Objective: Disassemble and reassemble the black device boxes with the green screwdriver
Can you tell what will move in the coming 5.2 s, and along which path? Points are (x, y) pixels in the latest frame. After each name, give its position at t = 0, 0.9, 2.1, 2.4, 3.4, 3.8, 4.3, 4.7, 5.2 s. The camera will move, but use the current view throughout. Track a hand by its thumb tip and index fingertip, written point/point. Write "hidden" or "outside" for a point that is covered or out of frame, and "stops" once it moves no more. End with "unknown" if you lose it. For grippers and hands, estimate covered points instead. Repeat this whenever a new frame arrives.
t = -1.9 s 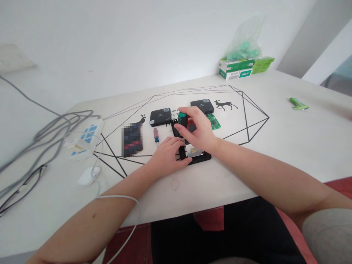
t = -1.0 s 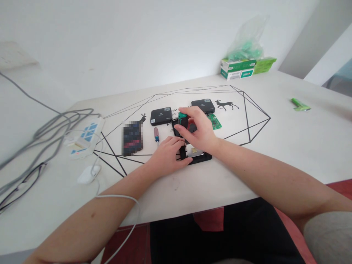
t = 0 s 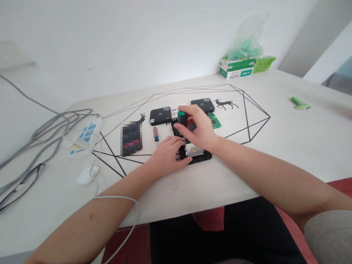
right hand: (177, 126)/(177, 110) (178, 125)/(169, 114) (180, 115)/(170, 114) (182, 111)/(175, 114) (183, 113)/(185, 110) (186, 109)/(180, 109) (187, 111)/(185, 109) (181, 119)/(187, 110) (187, 112)/(181, 108)

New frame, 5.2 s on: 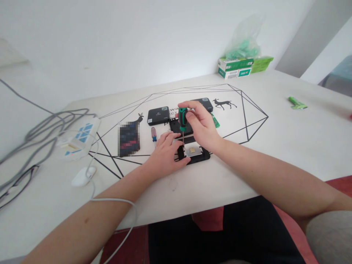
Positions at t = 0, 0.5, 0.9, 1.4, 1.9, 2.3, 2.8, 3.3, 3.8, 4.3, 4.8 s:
green and black screwdriver: (183, 121) (185, 119) (185, 119) (182, 120) (189, 117) (186, 118) (188, 117) (191, 115) (194, 113) (191, 116) (189, 119)
left hand: (188, 159)/(184, 148) (190, 161)/(184, 137) (190, 161)/(183, 138) unknown
right hand: (186, 112)/(179, 108) (177, 119)/(185, 110) (187, 112)/(183, 104) (190, 111)/(179, 107) (179, 119)/(188, 109) (190, 115)/(182, 104) (180, 119)/(187, 107) (185, 112)/(193, 101) (186, 112)/(196, 100) (184, 115)/(193, 104) (182, 120)/(190, 108)

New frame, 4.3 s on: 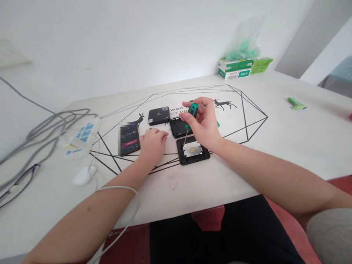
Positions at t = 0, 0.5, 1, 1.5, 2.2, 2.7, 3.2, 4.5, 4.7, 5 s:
green and black screwdriver: (191, 115) (189, 119) (186, 123) (184, 126) (183, 127) (182, 127) (181, 126) (178, 125) (180, 125) (181, 123)
left hand: (165, 136)/(168, 137) (178, 143)/(181, 135) (183, 154)/(188, 146) (184, 152)/(186, 148) (186, 151)/(187, 148) (186, 151)/(184, 149) (186, 153)/(188, 148) (189, 152)/(196, 145) (189, 157)/(189, 151) (184, 154)/(187, 150)
right hand: (185, 115)/(193, 104) (182, 119)/(190, 108) (178, 128)/(185, 113) (175, 130)/(181, 116) (175, 131)/(180, 118) (175, 131)/(178, 119) (173, 131)/(178, 118) (169, 133)/(175, 118) (172, 128)/(179, 115) (171, 129)/(179, 113)

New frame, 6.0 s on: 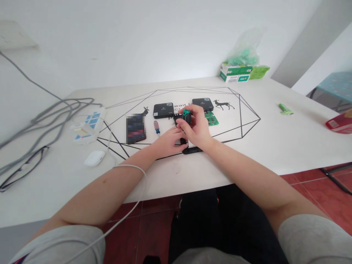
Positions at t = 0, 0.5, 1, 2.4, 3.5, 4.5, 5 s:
right hand: (179, 121)/(185, 109) (177, 123)/(183, 110) (177, 122)/(184, 111) (188, 114)/(184, 114) (192, 111)/(191, 110) (193, 112)/(187, 110) (184, 119)/(192, 112)

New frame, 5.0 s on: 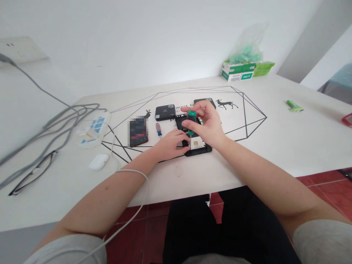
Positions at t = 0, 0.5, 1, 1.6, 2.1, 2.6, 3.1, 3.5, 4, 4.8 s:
green and black screwdriver: (191, 121) (191, 122) (194, 120) (192, 122) (191, 122) (200, 111) (203, 110) (201, 112) (203, 113) (204, 115)
left hand: (188, 148)/(189, 146) (189, 148)/(190, 146) (189, 148)/(189, 145) (189, 148)/(190, 145) (189, 148)/(192, 148) (188, 142)/(188, 144) (174, 133)/(176, 134) (174, 133)/(176, 133) (189, 147)/(190, 143) (189, 146)/(190, 144)
right hand: (184, 120)/(193, 113) (198, 112)/(187, 113) (189, 117)/(192, 110) (194, 112)/(191, 110) (195, 115)/(186, 111) (195, 110)/(194, 96) (197, 110)/(197, 101) (196, 112)/(195, 104) (193, 112)/(197, 108) (199, 109)/(196, 108)

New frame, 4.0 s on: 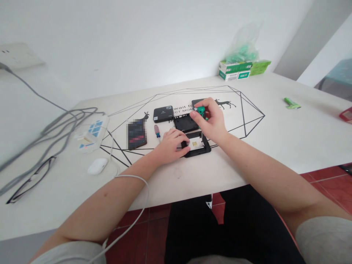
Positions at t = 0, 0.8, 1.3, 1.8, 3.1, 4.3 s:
right hand: (191, 113)/(194, 109) (196, 109)/(194, 109) (199, 104)/(192, 107) (197, 108)/(197, 107) (199, 102)/(195, 105) (205, 103)/(206, 105)

